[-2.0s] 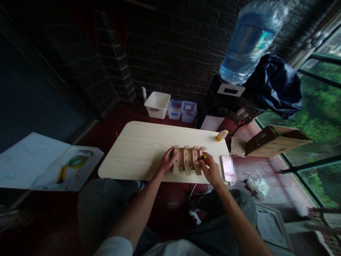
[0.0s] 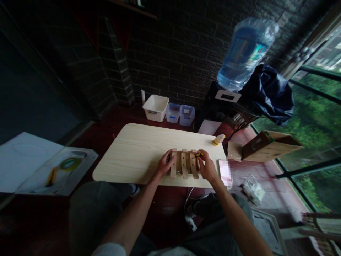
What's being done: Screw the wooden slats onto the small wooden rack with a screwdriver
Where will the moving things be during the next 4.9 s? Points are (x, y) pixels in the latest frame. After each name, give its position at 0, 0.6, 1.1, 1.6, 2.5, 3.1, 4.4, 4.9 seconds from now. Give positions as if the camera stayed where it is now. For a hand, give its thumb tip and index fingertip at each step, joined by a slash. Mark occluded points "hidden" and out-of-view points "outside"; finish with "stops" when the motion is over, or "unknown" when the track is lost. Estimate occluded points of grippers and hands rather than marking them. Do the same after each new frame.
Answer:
yellow and black screwdriver: (198, 154) (198, 152) (210, 154) (211, 157) (212, 156) (201, 155) (206, 156) (205, 154)
left hand: (174, 158)/(173, 151) (175, 157)/(173, 150) (175, 158)/(173, 151) (192, 152)/(194, 143) (196, 153)/(199, 151) (196, 154)/(196, 152) (195, 158)/(193, 153) (195, 157)/(194, 154)
right hand: (200, 159)/(199, 152) (197, 157)/(197, 149) (209, 159)/(211, 150) (210, 161)/(212, 153) (212, 160)/(215, 151) (203, 160)/(200, 150) (208, 160)/(206, 151) (206, 158)/(204, 152)

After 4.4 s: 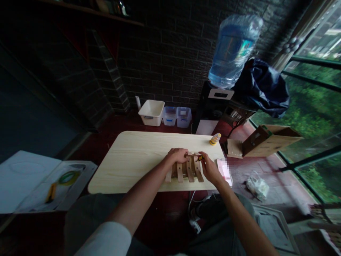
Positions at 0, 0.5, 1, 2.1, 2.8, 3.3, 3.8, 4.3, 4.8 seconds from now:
yellow and black screwdriver: (200, 158) (198, 156) (205, 164) (200, 169) (199, 162) (201, 156) (199, 157) (198, 155) (204, 160)
right hand: (202, 162)/(199, 153) (200, 160)/(197, 154) (205, 168)/(204, 159) (201, 173)/(197, 168) (198, 167)/(197, 163) (200, 161)/(200, 155) (199, 161)/(196, 157) (196, 160)/(197, 157) (201, 163)/(201, 160)

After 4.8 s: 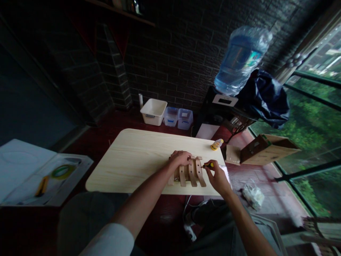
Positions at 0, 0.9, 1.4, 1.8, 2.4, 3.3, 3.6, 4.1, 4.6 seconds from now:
yellow and black screwdriver: (209, 166) (206, 168) (209, 167) (209, 163) (203, 160) (201, 166) (201, 168) (201, 169) (206, 167)
right hand: (207, 168)/(207, 165) (204, 172)/(203, 169) (205, 171)/(207, 170) (206, 166)/(207, 164) (202, 163)/(203, 163) (198, 172)/(198, 170) (198, 172)/(198, 169) (199, 174)/(197, 170) (202, 171)/(203, 170)

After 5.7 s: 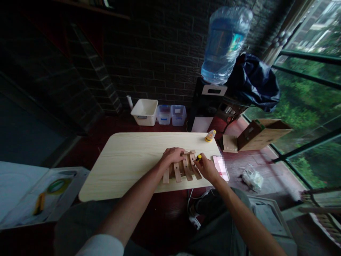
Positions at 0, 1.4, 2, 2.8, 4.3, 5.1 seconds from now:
yellow and black screwdriver: (198, 157) (196, 154) (198, 152) (193, 154) (189, 156) (181, 162)
left hand: (186, 159)/(185, 154) (184, 157)/(183, 154) (182, 156)/(182, 155) (183, 156)/(184, 154) (169, 159)/(168, 152) (165, 164)/(163, 157)
right hand: (195, 163)/(197, 162) (193, 157)/(195, 157) (192, 155)/(194, 155) (191, 158)/(192, 157) (183, 165)/(181, 163) (177, 168)/(177, 164)

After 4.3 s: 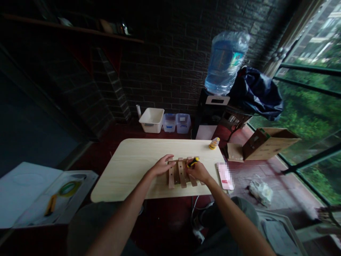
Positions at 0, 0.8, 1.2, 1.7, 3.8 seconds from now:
yellow and black screwdriver: (194, 161) (186, 166) (183, 168) (187, 161) (172, 164)
left hand: (175, 163)/(174, 157) (171, 168)/(169, 162) (171, 167)/(169, 162) (171, 167)/(169, 162) (169, 174)/(167, 165)
right hand: (188, 169)/(186, 167) (182, 172)/(183, 167) (180, 173)/(180, 169) (181, 166)/(182, 164) (169, 169)/(170, 168)

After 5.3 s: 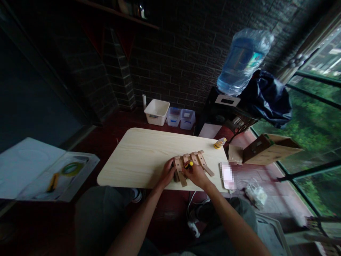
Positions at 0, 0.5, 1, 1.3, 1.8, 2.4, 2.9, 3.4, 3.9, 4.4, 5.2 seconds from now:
yellow and black screwdriver: (190, 164) (181, 168) (190, 164) (203, 162) (194, 166) (199, 161) (192, 158) (191, 156) (193, 156) (183, 159) (179, 160)
right hand: (184, 170)/(185, 167) (180, 173)/(179, 170) (184, 168)/(186, 168) (195, 166)/(194, 165) (190, 169)/(191, 168) (192, 164)/(193, 164) (189, 162)/(188, 161) (188, 161)/(187, 160) (188, 159)/(188, 159) (179, 164)/(180, 163) (177, 165)/(177, 161)

